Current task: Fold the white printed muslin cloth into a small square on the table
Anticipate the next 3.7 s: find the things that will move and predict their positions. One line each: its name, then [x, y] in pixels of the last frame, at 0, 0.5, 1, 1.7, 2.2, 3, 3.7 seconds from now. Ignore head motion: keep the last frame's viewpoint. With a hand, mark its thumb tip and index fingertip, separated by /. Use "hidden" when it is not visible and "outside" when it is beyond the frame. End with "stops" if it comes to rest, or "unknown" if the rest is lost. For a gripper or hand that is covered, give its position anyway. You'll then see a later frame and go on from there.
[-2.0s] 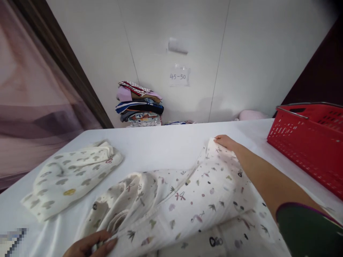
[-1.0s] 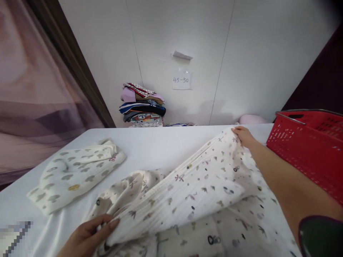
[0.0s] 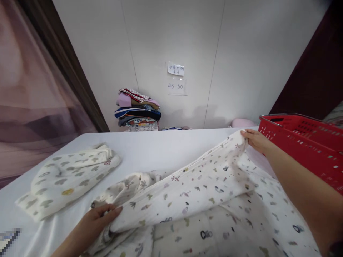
white printed muslin cloth: [204, 203] [203, 208] [202, 206] [201, 210] [188, 229] [206, 249] [205, 233]
left hand: [123, 208]/[117, 217] [164, 178]/[164, 181] [198, 168]/[197, 171] [180, 153]/[179, 162] [157, 187]/[159, 180] [185, 245]/[177, 254] [180, 222]/[182, 231]
right hand: [240, 133]/[241, 134] [234, 127]/[235, 129] [234, 134]/[234, 135] [232, 138]/[234, 141] [205, 183]/[209, 189] [189, 244]/[190, 244] outside/[198, 248]

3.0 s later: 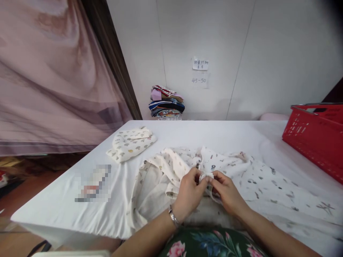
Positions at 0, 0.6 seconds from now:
left hand: [206, 177]/[201, 182] [203, 165]/[204, 173]
right hand: [209, 177]/[209, 181] [219, 191]/[215, 185]

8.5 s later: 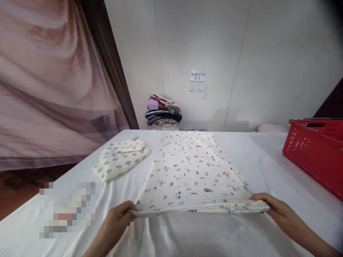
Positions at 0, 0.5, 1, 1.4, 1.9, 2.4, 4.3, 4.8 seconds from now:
white printed muslin cloth: [190, 168] [189, 179] [186, 178] [188, 177] [187, 175] [187, 175] hidden hidden
left hand: [131, 216]/[137, 218] [120, 233]/[126, 230] [138, 197]/[137, 200] [169, 190]/[170, 179] [168, 190]/[168, 178] [168, 190]/[169, 178] [189, 172]/[186, 164] [190, 173]/[187, 165]
right hand: [259, 207]/[252, 202] [255, 233]/[250, 232] [245, 195]/[238, 198] [223, 158]/[222, 160] stops

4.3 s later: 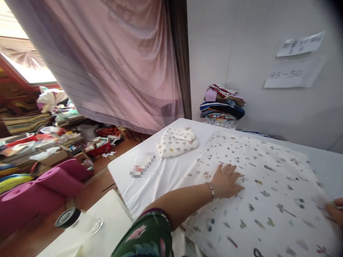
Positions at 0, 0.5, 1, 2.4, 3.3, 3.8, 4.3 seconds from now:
white printed muslin cloth: hidden hidden [255, 189] [237, 188] [239, 186] [243, 186] [243, 188]
left hand: [244, 189]/[240, 176] [244, 191]/[241, 177] [241, 188]/[241, 175] [239, 184]/[239, 175] stops

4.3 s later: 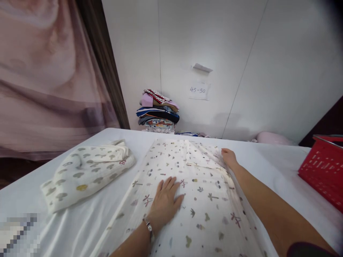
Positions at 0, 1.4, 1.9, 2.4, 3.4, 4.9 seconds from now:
white printed muslin cloth: [188, 193] [188, 191] [188, 189] [188, 189] [184, 221] [184, 221]
left hand: [182, 196]/[180, 184] [180, 196]/[180, 184] [180, 196]/[180, 184] [180, 195]/[179, 184] [146, 211]/[146, 197] outside/[104, 240]
right hand: [221, 152]/[220, 148] [201, 160]/[197, 159] [218, 150]/[221, 147] [221, 154]/[221, 149] [238, 198]/[236, 183] outside/[262, 234]

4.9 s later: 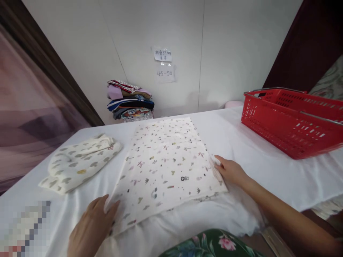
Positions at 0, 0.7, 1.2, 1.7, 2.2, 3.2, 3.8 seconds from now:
white printed muslin cloth: [165, 164] [165, 161] [167, 158] stops
left hand: [120, 195]/[114, 191] [209, 153]/[203, 152] [200, 151]/[200, 151] stops
right hand: [217, 165]/[214, 157] [206, 144]/[204, 144] [206, 141]/[203, 143] [204, 144]/[204, 146] [204, 144]/[205, 146] [202, 142]/[201, 137] [201, 145]/[196, 137]

